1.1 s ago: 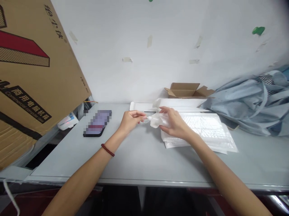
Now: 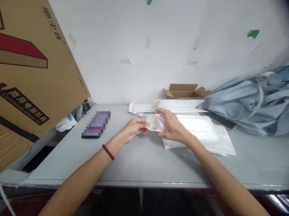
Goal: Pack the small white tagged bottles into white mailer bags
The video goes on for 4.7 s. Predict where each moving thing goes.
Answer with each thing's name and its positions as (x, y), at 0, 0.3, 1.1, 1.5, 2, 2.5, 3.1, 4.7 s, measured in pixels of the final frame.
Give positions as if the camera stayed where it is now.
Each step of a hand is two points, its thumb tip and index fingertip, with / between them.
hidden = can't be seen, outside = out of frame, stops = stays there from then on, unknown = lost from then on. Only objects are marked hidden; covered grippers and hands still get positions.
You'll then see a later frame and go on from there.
white bubble mailer bag: (182, 125) (170, 118) (173, 121) (172, 120) (168, 124) (178, 118) (216, 126) (195, 124)
left hand: (152, 124)/(149, 127) (143, 115)/(141, 116) (145, 121)/(151, 120) (146, 118)/(143, 112) (150, 122)/(149, 120) (147, 118)/(150, 114) (171, 125)/(169, 127) (169, 130)/(165, 136)
right hand: (159, 131)/(155, 112) (163, 126)/(161, 110) (157, 124)/(155, 116) (159, 123)/(158, 113) (157, 126)/(147, 118) (166, 118)/(159, 115) (178, 112)/(179, 115) (165, 118)/(169, 118)

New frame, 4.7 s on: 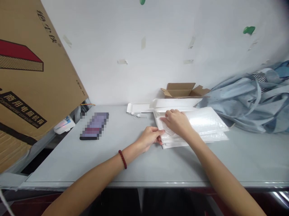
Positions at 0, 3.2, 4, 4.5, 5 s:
white bubble mailer bag: hidden (156, 112) (172, 124) (177, 124) (176, 125)
left hand: (167, 130)/(163, 136) (129, 111)/(131, 110) (144, 118)/(143, 124) (132, 118)/(134, 117) (129, 113)/(131, 112)
right hand: (163, 117)/(167, 118) (152, 136)/(151, 102) (153, 129)/(149, 113) (158, 120)/(157, 110) (156, 127)/(157, 111)

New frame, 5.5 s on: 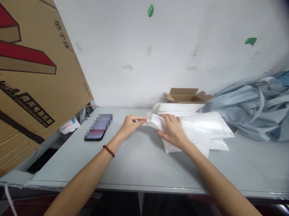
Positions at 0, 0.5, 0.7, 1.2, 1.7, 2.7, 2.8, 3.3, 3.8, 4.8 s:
white bubble mailer bag: (179, 130) (181, 129) (181, 129) (181, 129) (182, 132) (176, 133) (172, 129) (174, 127) (173, 127) (169, 119)
small white tagged bottle: (143, 119) (143, 119) (142, 121) (141, 114) (150, 120) hidden hidden hidden hidden hidden
left hand: (145, 121)/(147, 120) (137, 122)/(142, 119) (139, 124)/(143, 123) (137, 115)/(136, 112) (149, 121)/(150, 119) (150, 129)/(151, 126) (147, 124)/(149, 121) (146, 123)/(148, 121) (149, 126)/(150, 122) (149, 123)/(151, 125)
right hand: (159, 130)/(158, 117) (162, 125)/(163, 114) (162, 126)/(162, 117) (162, 126)/(162, 117) (159, 130)/(157, 120) (156, 133)/(152, 121) (156, 133)/(155, 117) (164, 128)/(159, 116) (163, 130)/(157, 116) (168, 128)/(157, 114)

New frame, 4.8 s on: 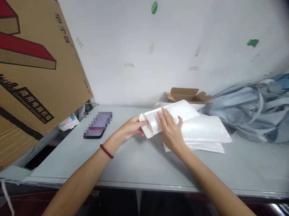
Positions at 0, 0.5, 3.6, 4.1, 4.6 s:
bunch of white mailer bags: (199, 131) (199, 131) (148, 110) (153, 112) (146, 117)
left hand: (149, 121)/(150, 124) (147, 114)/(143, 125) (149, 117)/(147, 104) (151, 124)/(149, 115) (143, 115)/(144, 115)

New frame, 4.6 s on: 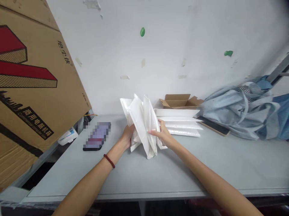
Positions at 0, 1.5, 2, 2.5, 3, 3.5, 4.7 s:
bunch of white mailer bags: (144, 125) (140, 118) (149, 117) (153, 109) (151, 109) (147, 108) (145, 108)
left hand: (140, 123)/(142, 122) (141, 125)/(139, 116) (148, 137)/(149, 128) (144, 128)/(141, 119) (146, 129)/(141, 118) (139, 121)/(136, 117) (141, 123)/(138, 119)
right hand: (149, 131)/(155, 120) (147, 142)/(151, 120) (150, 139)/(147, 127) (153, 132)/(155, 122) (151, 132)/(153, 122) (152, 131)/(157, 117) (152, 132)/(156, 118)

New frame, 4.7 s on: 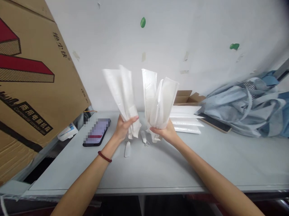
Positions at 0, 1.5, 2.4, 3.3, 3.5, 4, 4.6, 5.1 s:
bunch of white mailer bags: (144, 104) (143, 110) (150, 109) (129, 106) (136, 109) stops
left hand: (140, 119)/(137, 115) (146, 125)/(145, 117) (147, 126)/(147, 116) (134, 115)/(136, 108) (143, 122)/(144, 114) (142, 121)/(140, 114) (141, 121)/(139, 115) (147, 126)/(146, 118)
right hand: (151, 128)/(156, 114) (147, 132)/(150, 116) (154, 124)/(152, 117) (154, 123)/(154, 116) (149, 130)/(152, 114) (150, 129)/(153, 119) (149, 129)/(152, 120) (150, 128)/(152, 126)

